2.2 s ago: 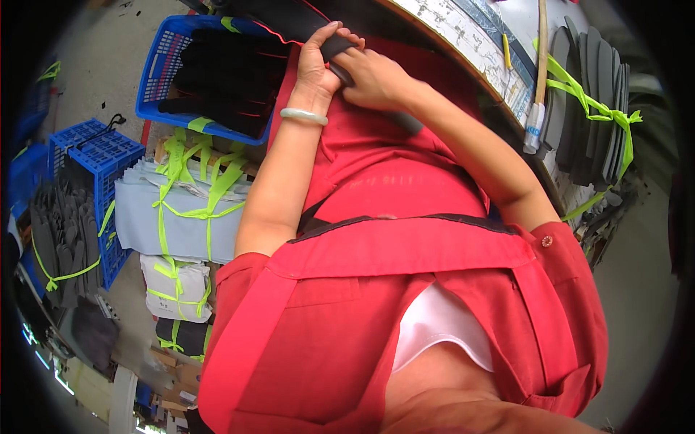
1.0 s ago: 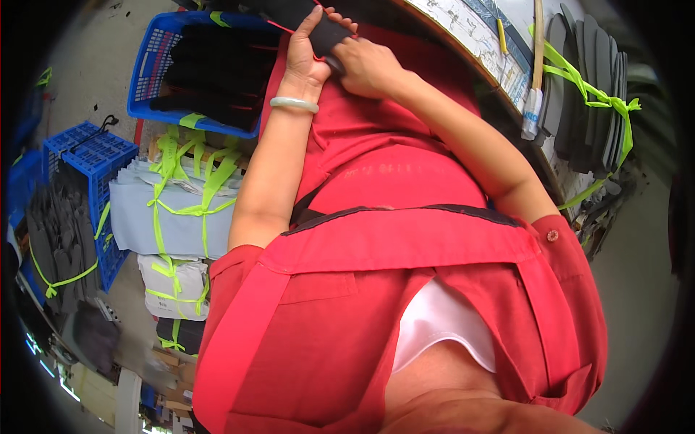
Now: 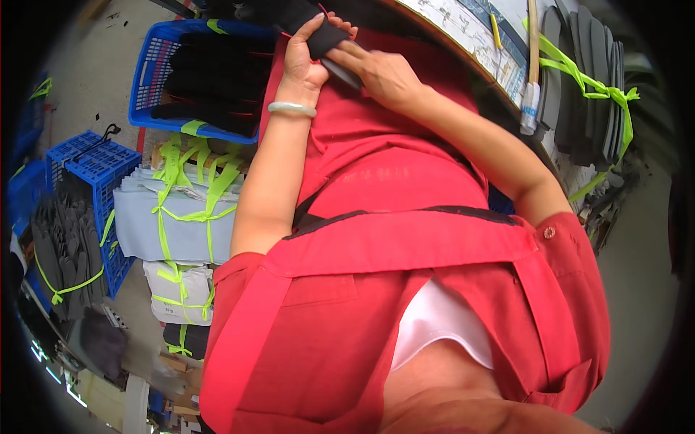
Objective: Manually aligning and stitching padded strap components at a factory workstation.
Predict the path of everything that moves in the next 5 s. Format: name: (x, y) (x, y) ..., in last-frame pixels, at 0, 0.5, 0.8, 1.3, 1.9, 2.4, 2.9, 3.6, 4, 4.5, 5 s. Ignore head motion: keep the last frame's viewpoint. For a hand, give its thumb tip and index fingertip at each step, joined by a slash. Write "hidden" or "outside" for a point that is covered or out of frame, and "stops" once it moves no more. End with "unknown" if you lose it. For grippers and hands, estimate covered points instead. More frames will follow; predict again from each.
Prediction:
black and red strap sleeve: (285, 13) (280, 7) (282, 14) (284, 10) (272, 11) (309, 5) outside (225, 46) (230, 32) (212, 51) (241, 74)
gray foam padding strip: (340, 73) (323, 60) (321, 60) hidden hidden hidden hidden hidden hidden hidden hidden
left hand: (318, 17)/(328, 17) (322, 18)/(327, 17) (316, 20)/(330, 18) (311, 22)/(321, 17) (302, 24)/(316, 19) (319, 58)/(355, 57) (362, 130)/(368, 154) (287, 38)/(304, 38) (286, 46)/(301, 46) (282, 54)/(283, 53) (211, 53)/(232, 42)
right hand: (358, 74)/(333, 55) (337, 52)/(327, 48) (350, 67)/(329, 49) (335, 58)/(310, 49) (325, 59)/(309, 53) (291, 20)/(277, 36) outside (336, 53)/(339, 44) (319, 87)/(314, 89) (345, 56)/(339, 69) (352, 84)/(368, 87)

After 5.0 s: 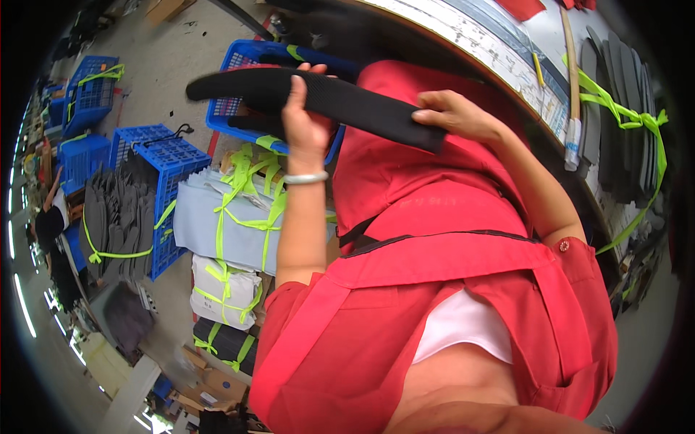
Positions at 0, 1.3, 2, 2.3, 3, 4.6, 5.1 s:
black and red strap sleeve: (320, 98) (418, 102) (444, 119) (461, 136) (451, 134) (395, 99) (389, 114)
yellow-handled awl: (538, 68) (538, 68) (538, 68) (538, 68) (538, 68) (470, 71) (456, 96)
left hand: (295, 76)/(312, 69) (371, 81)/(369, 73) (371, 86)/(378, 86) (395, 94)/(399, 92) (349, 85)/(355, 83) (418, 75)/(419, 61) (412, 105)/(415, 92)
right hand: (414, 116)/(427, 120) (407, 77)/(413, 85) (395, 75)/(397, 83) (382, 74)/(384, 74) (374, 88)/(381, 92) (453, 83)/(442, 72) (442, 98)/(430, 93)

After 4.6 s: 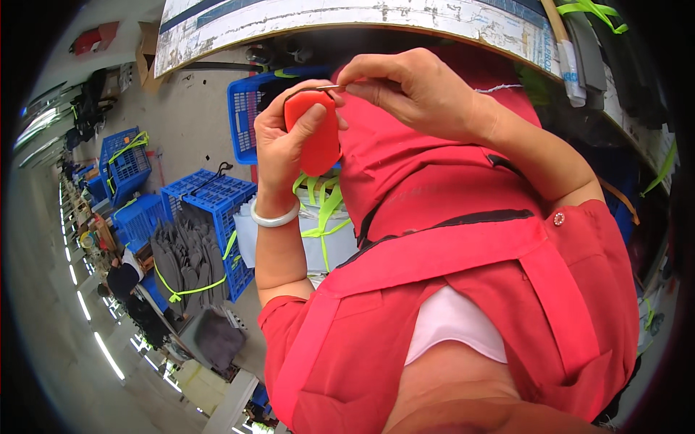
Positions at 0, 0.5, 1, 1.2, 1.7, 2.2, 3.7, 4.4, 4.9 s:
black and red strap sleeve: (315, 136) (326, 143) (314, 159) (315, 161) (318, 164) (337, 155) (353, 166) (360, 177) (351, 132)
yellow-handled awl: (345, 87) (350, 117) (341, 123) (340, 125) (330, 136) (347, 124) hidden (473, 15) (473, 15)
left hand: (322, 105)/(327, 84) (341, 126)/(343, 111) (315, 126)/(323, 112) (317, 128)/(324, 117) (308, 130)/(321, 115) (347, 130)/(351, 114) (379, 122)/(378, 117) (384, 113)/(381, 110) (354, 152)/(353, 143)
right hand: (358, 93)/(348, 85) (357, 112)/(350, 109) (353, 118)/(343, 116) (351, 119)/(343, 116) (343, 126)/(330, 135) (362, 117)/(365, 111) (379, 55)/(388, 84) (371, 65)/(384, 77) outside

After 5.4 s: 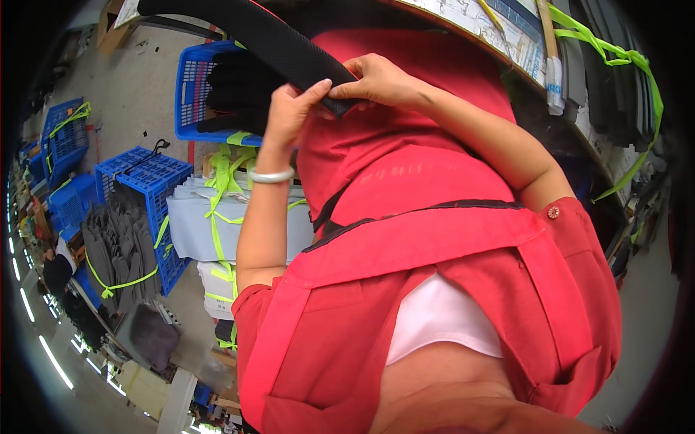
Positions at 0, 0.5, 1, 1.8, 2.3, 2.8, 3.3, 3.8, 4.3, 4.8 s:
black and red strap sleeve: (258, 30) (246, 50) (248, 60) (265, 75) (286, 90) (280, 88) (240, 68) (253, 80) (240, 95) hidden
left hand: (326, 84)/(329, 81) (328, 76)/(327, 66) (273, 51)/(294, 42) (268, 57)/(286, 48) (186, 105)/(196, 100) (188, 103)/(200, 94) (314, 76)/(317, 71) (306, 104)/(301, 97) (280, 108)/(276, 114) unknown
right hand: (332, 97)/(338, 98) (336, 67)/(344, 78) (350, 40)/(351, 40) (368, 72)/(358, 71) (368, 86)/(357, 83) (365, 87)/(358, 88) (334, 73)/(345, 78) (318, 95)/(335, 101) (314, 89)/(334, 98) (313, 92)/(329, 101)

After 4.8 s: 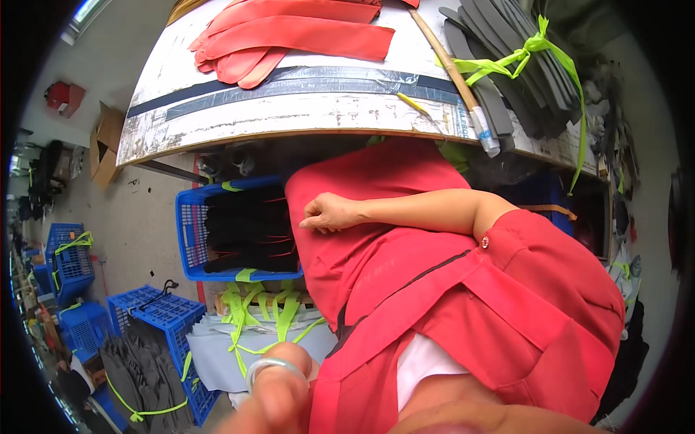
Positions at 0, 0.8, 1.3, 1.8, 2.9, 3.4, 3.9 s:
black and red strap sleeve: (299, 36) (299, 36) (299, 36) (288, 31) (399, 150) stops
right hand: (304, 221)/(319, 226) (307, 217)/(323, 222) (325, 183)/(334, 188) (376, 25)/(373, 23) (496, 124)/(500, 107) (541, 122)/(545, 109) unknown

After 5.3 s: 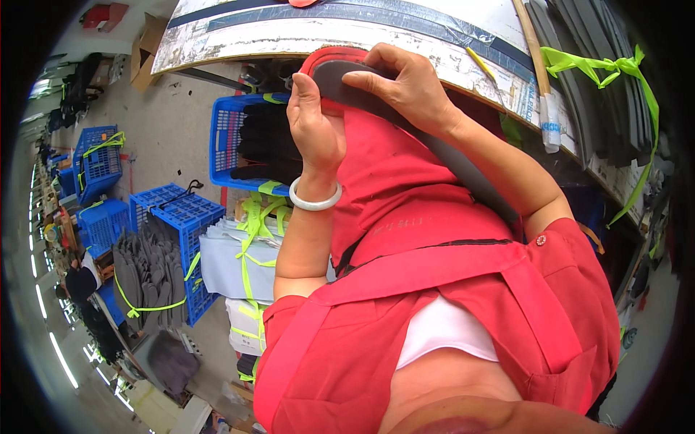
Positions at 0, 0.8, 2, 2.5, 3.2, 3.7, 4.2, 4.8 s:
black and red strap sleeve: (339, 56) (333, 96) (357, 91) (342, 80) (303, 103) (317, 101) stops
gray foam padding strip: (434, 141) (437, 157) (439, 156) (433, 149) (419, 152) (437, 172) (432, 159) (436, 164)
left hand: (291, 77)/(325, 62) (313, 92)/(329, 83) (346, 122)/(348, 115) (352, 108)/(357, 115) (336, 78)/(357, 67) (342, 82)/(364, 79) (352, 84)/(358, 86) (349, 88)/(358, 87)
right hand: (352, 80)/(366, 72) (347, 111)/(347, 99) (375, 107)/(378, 103) (359, 95)/(362, 84) (352, 83)/(345, 49) (382, 134)/(358, 108) (372, 131)/(363, 118) (380, 139)/(370, 126)

